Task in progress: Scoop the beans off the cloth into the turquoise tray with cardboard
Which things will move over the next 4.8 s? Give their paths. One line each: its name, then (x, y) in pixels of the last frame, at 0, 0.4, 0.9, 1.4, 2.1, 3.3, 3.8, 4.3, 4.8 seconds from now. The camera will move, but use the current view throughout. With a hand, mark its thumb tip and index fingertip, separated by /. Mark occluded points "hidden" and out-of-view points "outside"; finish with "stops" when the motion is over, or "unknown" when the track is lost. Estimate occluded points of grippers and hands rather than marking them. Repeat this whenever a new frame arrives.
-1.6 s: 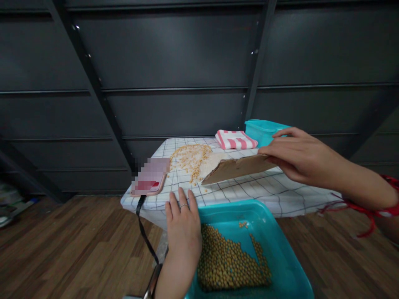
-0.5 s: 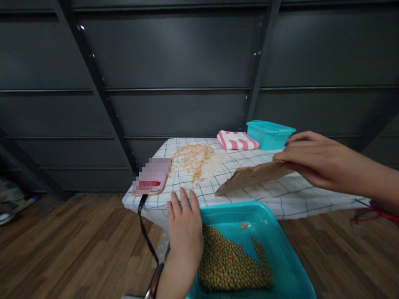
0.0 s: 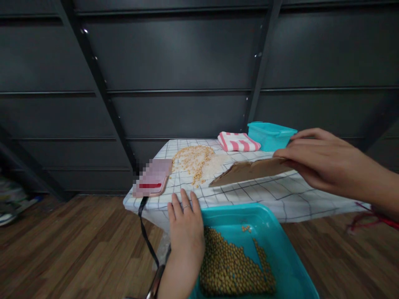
brown cardboard piece: (256, 169) (235, 163) (234, 164) (241, 171) (239, 168) (241, 176) (242, 181) (251, 189) (252, 170)
right hand: (291, 162)/(261, 156) (261, 155)/(239, 160) (262, 157)/(243, 162) (272, 162)/(248, 170) (270, 159)/(249, 165) (275, 165)/(252, 173) (276, 171)/(243, 171) (292, 177)/(264, 173) (291, 167)/(265, 158)

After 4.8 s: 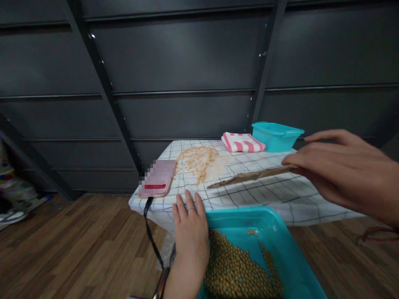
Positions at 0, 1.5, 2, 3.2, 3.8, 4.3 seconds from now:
brown cardboard piece: (262, 174) (228, 167) (240, 169) (262, 176) (260, 181) (261, 184)
right hand: (303, 171)/(277, 162) (251, 157)/(233, 164) (272, 157)/(251, 163) (298, 168)/(270, 159) (298, 173)/(278, 165) (302, 177)/(282, 169)

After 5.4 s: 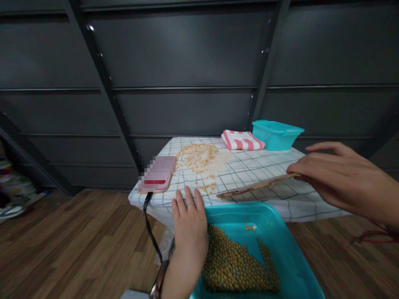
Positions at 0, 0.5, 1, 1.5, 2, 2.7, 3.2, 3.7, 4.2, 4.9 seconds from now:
brown cardboard piece: (265, 184) (270, 193) (281, 177) (275, 193) (264, 177) (239, 175) (242, 175) (251, 177) (253, 185) (266, 190)
right hand: (309, 175)/(291, 166) (321, 185)/(299, 179) (334, 178)/(307, 163) (328, 190)/(302, 179) (309, 174)/(282, 161) (270, 168)/(253, 171) (275, 168)/(255, 171) (288, 170)/(262, 169) (293, 179)/(270, 181) (315, 182)/(283, 176)

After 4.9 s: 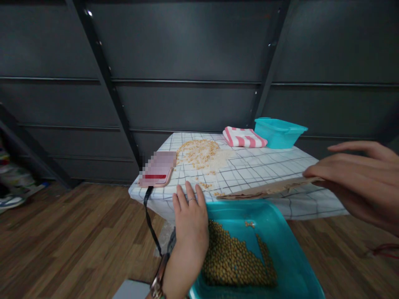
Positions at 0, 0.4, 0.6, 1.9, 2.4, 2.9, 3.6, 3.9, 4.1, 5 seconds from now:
brown cardboard piece: (274, 188) (266, 181) (277, 173) (271, 186) (278, 189) (275, 178) (270, 181) (278, 186) (279, 187) (282, 190)
right hand: (328, 181)/(296, 173) (319, 177)/(294, 166) (332, 175)/(300, 159) (324, 181)/(292, 180) (333, 187)/(302, 176) (328, 180)/(304, 177) (321, 178)/(296, 179) (333, 185)/(309, 185) (334, 184)/(307, 185) (335, 188)/(316, 186)

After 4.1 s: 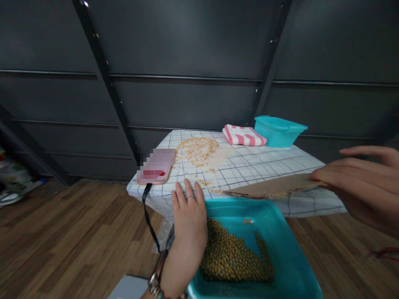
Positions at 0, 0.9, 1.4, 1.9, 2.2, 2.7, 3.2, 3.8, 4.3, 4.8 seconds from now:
brown cardboard piece: (279, 186) (283, 189) (272, 179) (264, 183) (271, 188) (269, 185) (270, 189) (284, 196) (267, 186) (261, 183)
right hand: (336, 184)/(309, 184) (336, 187)/(317, 185) (324, 178)/(300, 178) (311, 179)/(291, 180) (325, 184)/(299, 183) (324, 181)/(300, 181) (323, 183)/(299, 185) (335, 188)/(314, 188) (321, 183)/(295, 184) (307, 178)/(286, 178)

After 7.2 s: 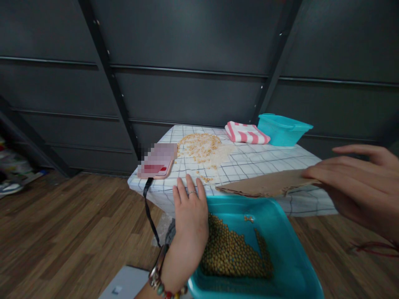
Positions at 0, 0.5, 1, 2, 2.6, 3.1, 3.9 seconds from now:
brown cardboard piece: (273, 184) (280, 193) (266, 161) (259, 165) (246, 135) (252, 146) (261, 159)
left hand: (193, 199)/(197, 179) (194, 199)/(197, 179) (194, 199)/(197, 179) (193, 199)/(197, 179) (196, 201)/(199, 180) (201, 207)/(204, 181) (202, 209)/(205, 181)
right hand: (329, 181)/(303, 181) (339, 192)/(312, 191) (307, 159)/(289, 158) (302, 161)/(279, 161) (274, 128)/(263, 129) (280, 135)/(269, 129) (290, 145)/(276, 141)

